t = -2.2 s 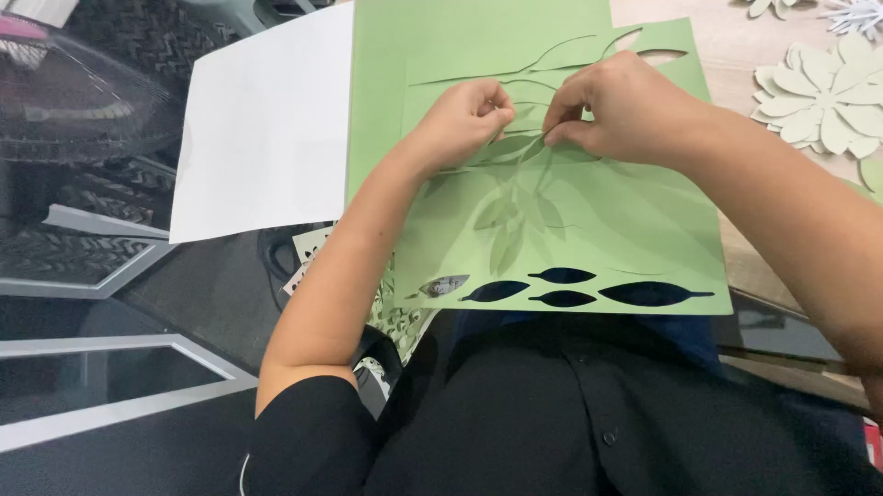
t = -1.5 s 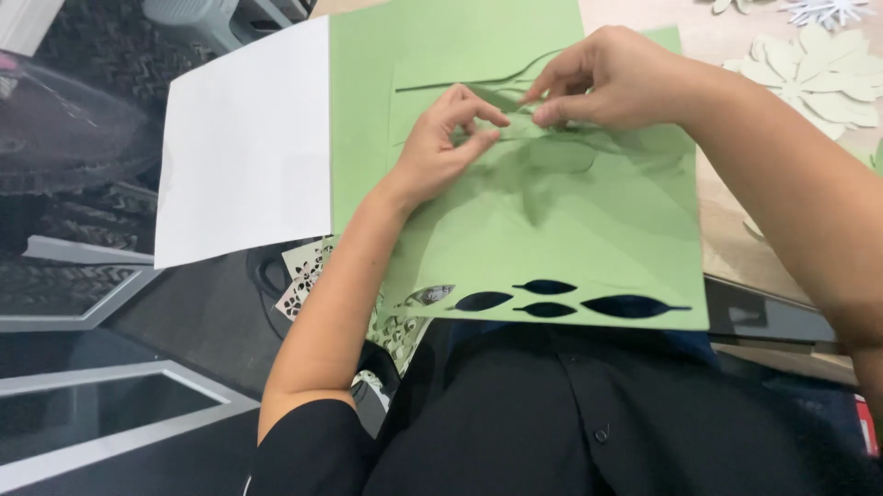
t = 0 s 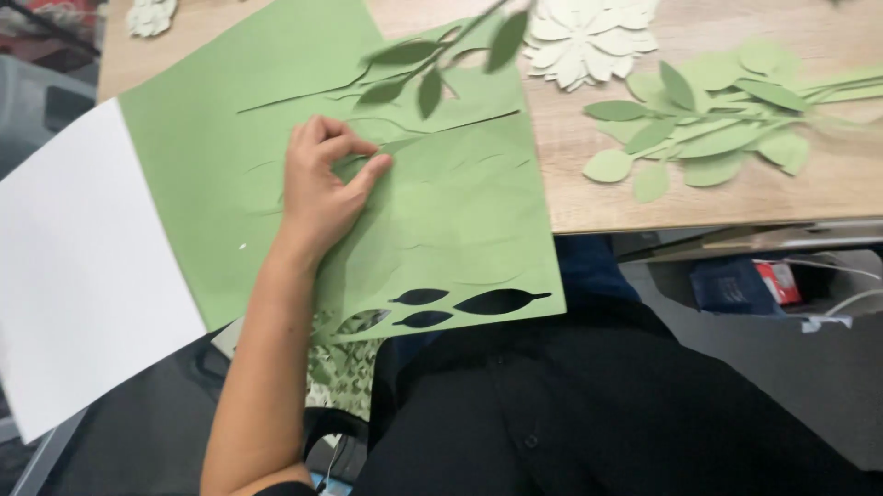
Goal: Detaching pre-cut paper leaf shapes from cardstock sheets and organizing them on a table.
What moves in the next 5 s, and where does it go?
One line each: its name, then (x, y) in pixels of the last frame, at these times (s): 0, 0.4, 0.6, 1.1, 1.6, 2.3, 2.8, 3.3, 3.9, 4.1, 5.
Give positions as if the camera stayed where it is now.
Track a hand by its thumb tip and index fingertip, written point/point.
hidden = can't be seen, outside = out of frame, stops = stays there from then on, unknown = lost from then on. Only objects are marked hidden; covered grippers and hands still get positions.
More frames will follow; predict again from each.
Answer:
green pre-cut cardstock sheet: (407, 186) (409, 189) (405, 190) (406, 189) (404, 205) (400, 208) (392, 213) (397, 206) (404, 204) (402, 204) (410, 201)
left hand: (391, 162)/(374, 160) (391, 164)/(377, 160) (388, 161)/(374, 157) (386, 153)/(380, 155) (424, 175)/(411, 137) (443, 195)/(448, 179) (447, 197)/(425, 163) (430, 192)/(456, 157) (434, 189)/(447, 116) (437, 189)/(453, 136) (440, 186)/(453, 108)

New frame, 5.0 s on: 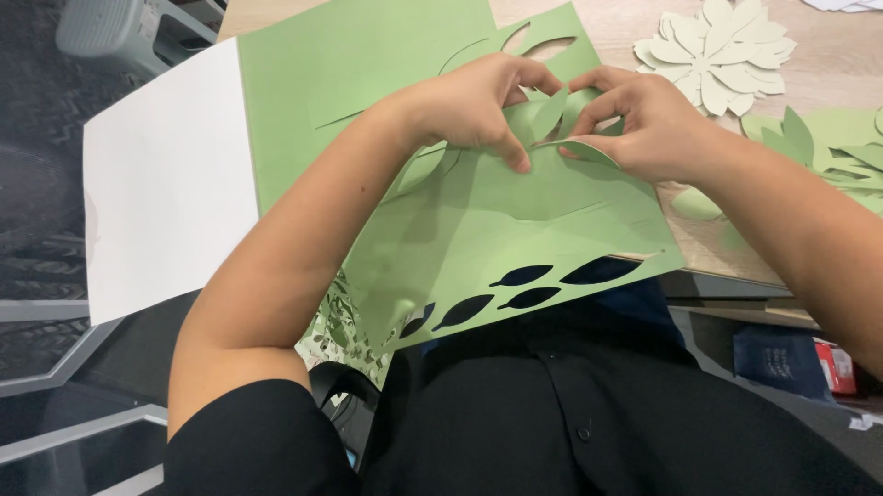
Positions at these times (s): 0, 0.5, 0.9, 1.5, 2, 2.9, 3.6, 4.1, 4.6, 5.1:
green pre-cut cardstock sheet: (490, 182) (489, 184) (486, 178) (480, 176) (479, 173) (484, 165) (491, 159) (495, 169) stops
green paper leaf sprig: (497, 154) (496, 160) (500, 148) (497, 150) (496, 149) (492, 142) (501, 139) (500, 149) (484, 139) (493, 142)
left hand: (529, 172)/(558, 99) (531, 172)/(556, 110) (527, 155)/(563, 83) (523, 153)/(547, 88) (523, 149)/(555, 79) (496, 107)/(553, 59) (493, 112)/(506, 73) (485, 108)/(515, 76) (453, 103)/(502, 73) (439, 114)/(477, 98)
right hand: (564, 152)/(570, 154) (563, 151)/(569, 157) (561, 147)/(574, 140) (558, 145)/(575, 142) (553, 157)/(564, 127) (522, 131)/(544, 133) (589, 51)/(546, 91) (573, 60)/(524, 88) (502, 125)/(511, 105) (484, 111)/(489, 92)

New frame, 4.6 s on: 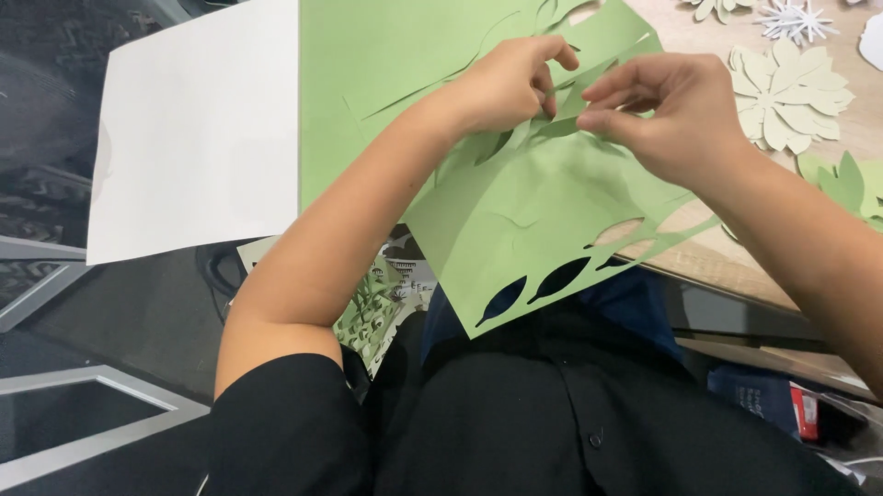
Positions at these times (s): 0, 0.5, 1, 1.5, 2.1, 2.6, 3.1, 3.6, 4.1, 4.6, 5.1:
green pre-cut cardstock sheet: (545, 154) (556, 158) (558, 180) (549, 166) (544, 168) (545, 171) (528, 171) (538, 171) (528, 166) (523, 167) (550, 161)
green paper leaf sprig: (545, 132) (561, 134) (570, 160) (560, 142) (553, 134) (549, 144) (540, 149) (531, 155) (515, 158) (509, 159) (549, 142)
left hand: (522, 91)/(573, 70) (516, 97)/(554, 88) (554, 157)/(574, 128) (563, 142)/(581, 109) (568, 124)/(592, 91) (552, 163)/(582, 91) (500, 154)/(522, 142) (515, 164)/(507, 149) (402, 207)/(363, 199) (403, 222)/(372, 186) (405, 183)/(416, 184)
right hand: (573, 119)/(586, 101) (564, 100)/(573, 83) (607, 91)/(616, 37) (577, 219)/(581, 156) (569, 214)/(570, 157) (594, 91)/(585, 93) (572, 143)/(559, 135) (561, 143)/(573, 127) (538, 137)/(513, 117) (479, 191)/(467, 176) (413, 169)/(415, 168)

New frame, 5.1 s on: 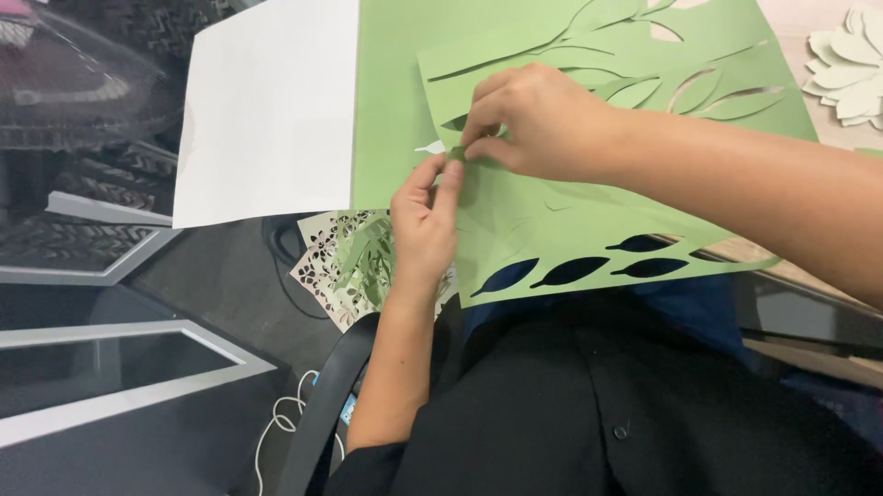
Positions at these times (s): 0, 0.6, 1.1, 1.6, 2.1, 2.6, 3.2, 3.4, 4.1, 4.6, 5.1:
green pre-cut cardstock sheet: (614, 145) (621, 145) (654, 176) (630, 170) (629, 174) (615, 181) (617, 175) (622, 168) (632, 144) (632, 153) (638, 154)
green paper leaf sprig: (614, 124) (623, 129) (640, 157) (609, 157) (600, 152) (602, 155) (618, 161) (622, 157) (609, 134) (609, 141) (615, 138)
left hand: (460, 165)/(471, 166) (441, 124)/(446, 129) (510, 126)/(501, 136) (526, 118)/(516, 139) (520, 114)/(511, 126) (524, 154)/(518, 118) (562, 153)/(557, 158) (572, 143)/(564, 152) (549, 125)/(562, 131) (559, 114)/(547, 110) (555, 122)/(544, 105)
right hand: (469, 152)/(471, 150) (500, 125)/(508, 128) (505, 106)/(516, 106) (527, 111)/(529, 99) (531, 95)/(534, 108) (531, 121)/(551, 125) (570, 138)/(558, 134) (575, 132)/(562, 118) (572, 118)/(556, 103) (566, 118)/(565, 91) (573, 109)/(563, 82)

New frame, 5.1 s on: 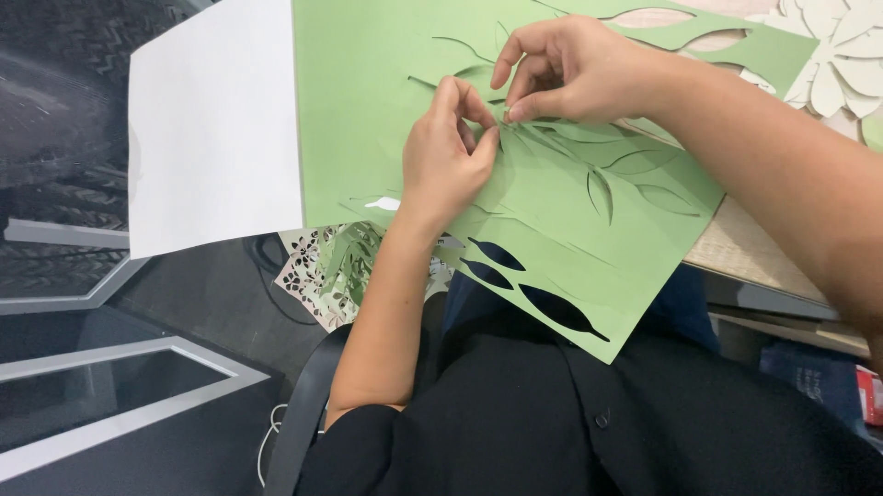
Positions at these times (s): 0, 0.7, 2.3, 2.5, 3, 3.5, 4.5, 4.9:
green pre-cut cardstock sheet: (573, 163) (568, 165) (563, 148) (602, 145) (602, 145) (540, 146) stops
green paper leaf sprig: (552, 146) (566, 134) hidden hidden hidden outside stops
small green paper leaf: hidden hidden hidden hidden hidden (582, 242) (559, 251) (568, 253)
left hand: (492, 133)/(476, 118) (506, 134)/(496, 130) (547, 139)/(534, 105) (603, 133)/(584, 97) (570, 191)/(556, 171) (522, 301)/(538, 296) (558, 272)/(551, 227) (563, 272)/(558, 254)
right hand: (508, 119)/(496, 91) (504, 97)/(491, 52) unknown

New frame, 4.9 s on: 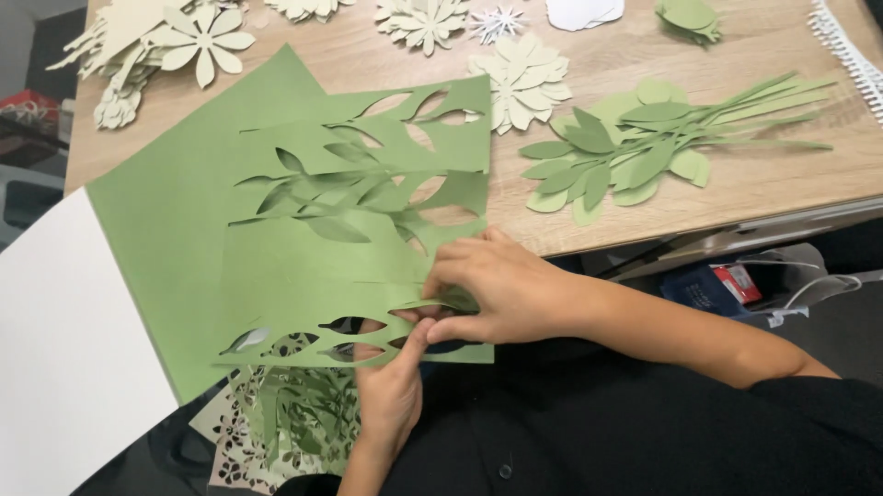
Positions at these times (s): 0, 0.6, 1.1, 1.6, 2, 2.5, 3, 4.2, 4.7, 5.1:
green pre-cut cardstock sheet: (359, 227) (355, 243) (369, 235) (358, 239) (356, 238) (358, 241) (367, 237) (365, 241) (372, 241) (389, 244)
small green paper leaf: (435, 300) (410, 295) (429, 289) hidden hidden hidden hidden hidden hidden hidden
left hand: (428, 318)/(419, 306) (381, 317)/(396, 311) (372, 311)/(397, 324) (387, 339)/(383, 328) (389, 333)/(390, 336) (398, 322)/(377, 358) (411, 322)/(376, 352) (416, 321)/(395, 344) (436, 341)/(420, 317) (381, 316)/(374, 323)
right hand: (424, 338)/(434, 307) (420, 303)/(437, 304) (435, 305)/(421, 306) outside/(615, 47) unknown

